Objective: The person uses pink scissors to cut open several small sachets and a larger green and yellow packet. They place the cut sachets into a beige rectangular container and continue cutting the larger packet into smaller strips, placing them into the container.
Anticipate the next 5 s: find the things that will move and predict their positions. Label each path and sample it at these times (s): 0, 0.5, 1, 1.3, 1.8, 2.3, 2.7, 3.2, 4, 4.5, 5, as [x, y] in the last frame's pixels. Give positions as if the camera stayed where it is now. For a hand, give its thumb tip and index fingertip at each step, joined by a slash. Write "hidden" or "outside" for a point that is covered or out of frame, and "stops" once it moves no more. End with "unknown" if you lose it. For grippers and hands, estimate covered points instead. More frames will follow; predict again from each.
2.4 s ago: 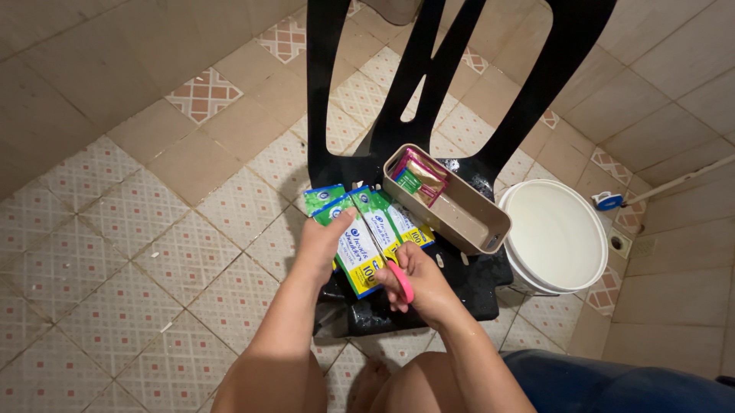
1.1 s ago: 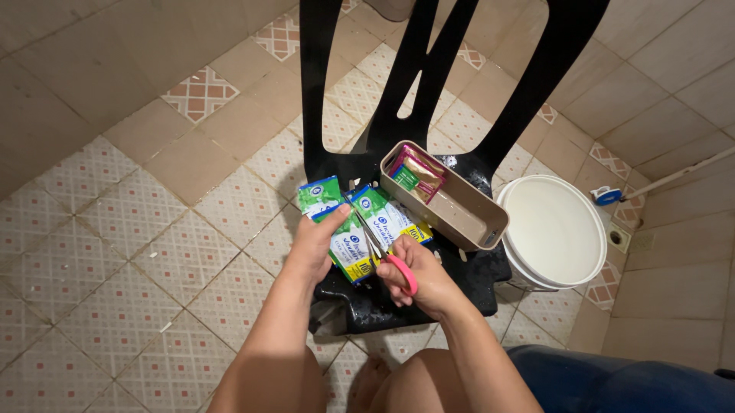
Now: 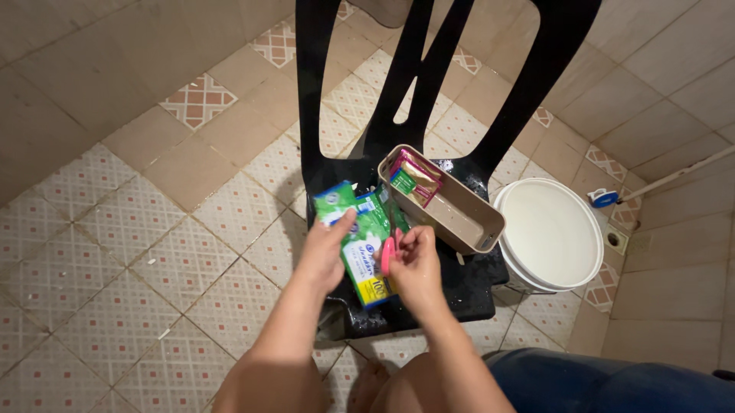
pink-handled scissors: [389, 243] [406, 233] [413, 244] [423, 235] [391, 213] [374, 235] [416, 303] [382, 272] [385, 280] [382, 282] [379, 274]
green and yellow sachet: [367, 255] [382, 233] [408, 274] [411, 273] [440, 299] stops
green and yellow sachet pair: [334, 203] [334, 203] [334, 203] [334, 203] [365, 214] [340, 196] [334, 196] [342, 206] [339, 211] [340, 219] [342, 224]
left hand: [351, 212]/[353, 206] [382, 231]/[381, 215] [381, 258]/[372, 243] [368, 258]/[360, 214] [371, 257]/[357, 227] [334, 201]/[348, 197] [339, 205]/[342, 191] [339, 209]/[348, 196] [334, 204]/[346, 195] [326, 201]/[337, 195] [334, 206]/[345, 202]
right hand: [377, 254]/[405, 241] [397, 230]/[419, 226] [405, 251]/[424, 236] [422, 252]/[441, 249] [397, 229]/[410, 215] [364, 247]/[391, 234] [418, 307]/[420, 309] [384, 269]/[383, 283] [379, 282]/[396, 287] [370, 285]/[392, 284] [363, 273]/[387, 275]

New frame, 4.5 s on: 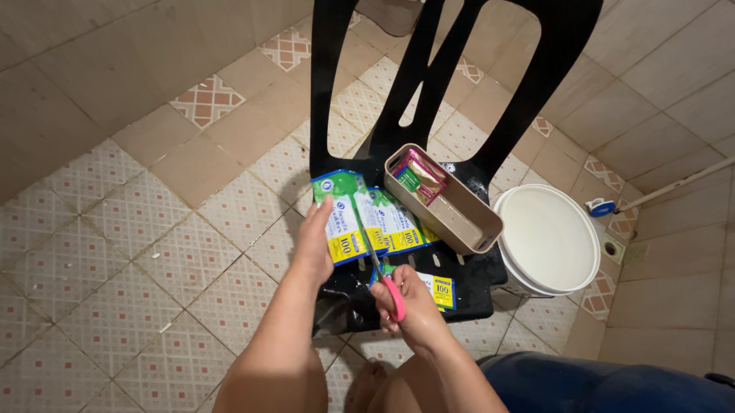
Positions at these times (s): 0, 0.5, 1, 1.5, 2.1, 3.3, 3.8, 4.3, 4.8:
pink-handled scissors: [385, 282] [382, 274] [378, 273] [379, 261] [383, 260] [404, 257] [414, 246] [423, 214] [420, 240]
long green and yellow sachet strip: [400, 224] [400, 224] [400, 224] [400, 224] [400, 224] [400, 224] [400, 224] [399, 202] [355, 189]
green and yellow sachet pair: [347, 217] [348, 222] [345, 230] [353, 234] [354, 237] [408, 303] [410, 298] [396, 262] [396, 262]
left hand: [331, 204]/[342, 199] [339, 209]/[350, 206] [339, 207]/[347, 205] [350, 215]/[360, 214] [352, 224]/[362, 223] [381, 243]/[374, 223] [390, 279]/[389, 253] [393, 262]/[375, 218] [328, 193]/[345, 186]
right hand: [374, 285]/[395, 285] [366, 273]/[390, 276] [364, 273]/[389, 273] [367, 259]/[389, 265] [368, 258]/[387, 261] [401, 268]/[411, 255] [412, 253]/[422, 245] [412, 218]/[427, 216] [406, 236]/[422, 245]

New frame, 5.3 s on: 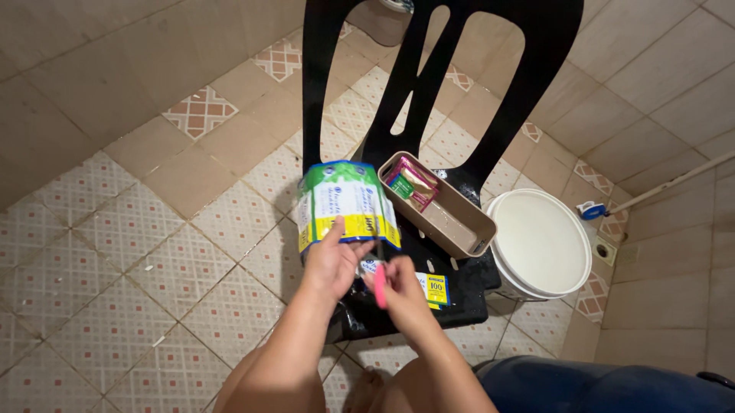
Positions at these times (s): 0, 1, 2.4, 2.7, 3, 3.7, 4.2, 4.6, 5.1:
pink-handled scissors: [380, 271] [392, 286] [379, 287] [383, 281] [383, 283] [383, 273] [385, 262] [391, 252] [401, 248]
left hand: [341, 218]/[350, 209] [341, 222]/[337, 204] [346, 226]/[339, 210] [347, 226]/[340, 211] [346, 225]/[339, 210] [351, 231]/[346, 215] [354, 234]/[351, 219] [357, 239]/[356, 226] [301, 226]/[322, 234]
right hand: [369, 277]/[387, 276] [399, 285]/[390, 299] [387, 289]/[373, 298] [382, 284]/[378, 292] [381, 285]/[384, 294] [379, 273]/[383, 284] [379, 257]/[381, 277] [386, 249]/[390, 264] [396, 246]/[399, 260]

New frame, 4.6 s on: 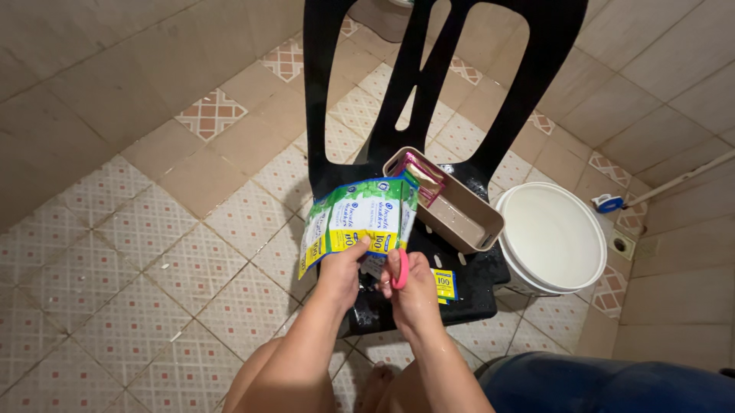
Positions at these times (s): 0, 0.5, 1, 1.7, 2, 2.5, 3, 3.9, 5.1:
pink-handled scissors: [401, 252] [410, 248] [417, 238] [414, 247] [420, 240] [421, 244] [426, 241] [367, 277] [376, 270]
long green and yellow sachet strip: [355, 220] [347, 220] [352, 224] [355, 230] [354, 234] [356, 232] [340, 236] [329, 213] [342, 218]
green and yellow sachet: hidden hidden [423, 206] [417, 208] [423, 212] [419, 211] [391, 232] stops
left hand: [366, 240]/[365, 227] [310, 228]/[331, 235] [351, 238]/[346, 229] [348, 239]/[345, 234] [348, 243]/[344, 238] [347, 242]/[342, 236] [332, 239]/[326, 230] [331, 227]/[320, 216] [349, 235]/[337, 222]
right hand: [396, 249]/[400, 264] [406, 246]/[409, 259] [416, 236]/[407, 251] [407, 244]/[404, 269] [416, 240]/[412, 255] [416, 242]/[413, 262] [429, 239]/[416, 256] [364, 281]/[367, 290] [370, 270]/[373, 281]

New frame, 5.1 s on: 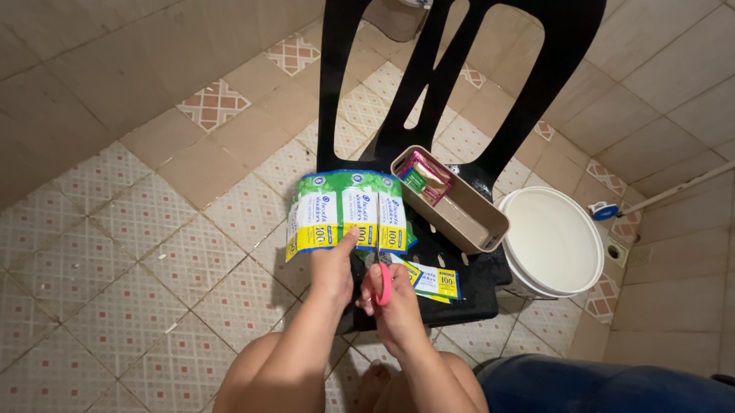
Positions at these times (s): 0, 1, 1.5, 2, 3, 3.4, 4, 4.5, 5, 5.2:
pink-handled scissors: [381, 266] [389, 250] [395, 243] [397, 239] [370, 274] [369, 276] [375, 269] [380, 259] stops
long green and yellow sachet strip: [347, 213] [340, 218] [336, 223] [339, 224] [327, 205] [330, 205] [346, 212] [348, 214] [341, 211] [340, 210]
left hand: [354, 231]/[342, 217] [358, 240]/[352, 228] [327, 232]/[320, 222] [331, 234]/[327, 222] [339, 226]/[331, 212] [345, 227]/[337, 212] [355, 235]/[349, 221] [362, 241]/[362, 235] [290, 226]/[316, 212] [291, 215]/[307, 209]
right hand: [375, 266]/[377, 278] [385, 249]/[390, 259] [391, 241]/[393, 253] [393, 235]/[390, 254] [366, 280]/[365, 287] [366, 277]/[368, 286] [366, 269]/[373, 276] [373, 258]/[378, 264] [375, 257]/[388, 262] [375, 260]/[389, 264]

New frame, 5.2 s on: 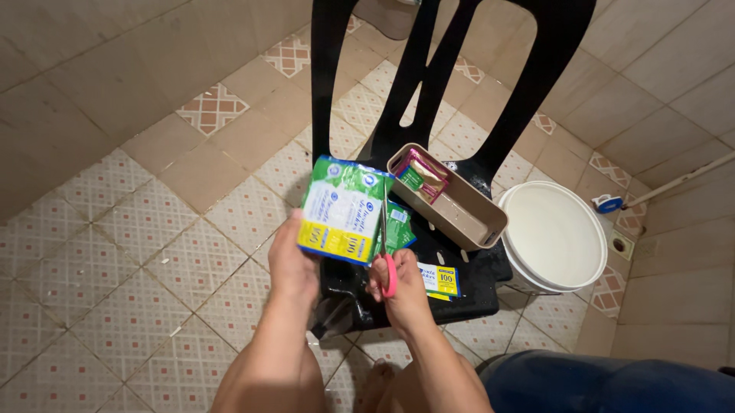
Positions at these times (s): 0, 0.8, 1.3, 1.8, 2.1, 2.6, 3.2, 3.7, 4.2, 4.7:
pink-handled scissors: [387, 257] [396, 251] [403, 246] [365, 287] [354, 276] [347, 267] [346, 272] [345, 285] [353, 276] [356, 273]
long green and yellow sachet strip: [343, 210] [360, 230] [360, 232] [307, 202] [323, 209] [317, 201] [316, 200] [318, 218] [317, 224] [335, 234]
left hand: [294, 215]/[310, 209] [334, 228]/[330, 227] [332, 231]/[328, 231] [293, 209]/[296, 209] [309, 212]/[312, 208] [306, 202]/[307, 193] [311, 203]/[311, 193] [304, 205]/[306, 201] [314, 210]/[319, 209] [324, 219]/[331, 217]
right hand: [379, 259]/[392, 263] [392, 248]/[386, 263] [393, 248]/[394, 259] [361, 295]/[362, 296] [359, 277]/[353, 289] [356, 269]/[346, 285] [344, 272]/[348, 280] [336, 290]/[358, 287] [340, 281]/[361, 281] [346, 274]/[362, 281]

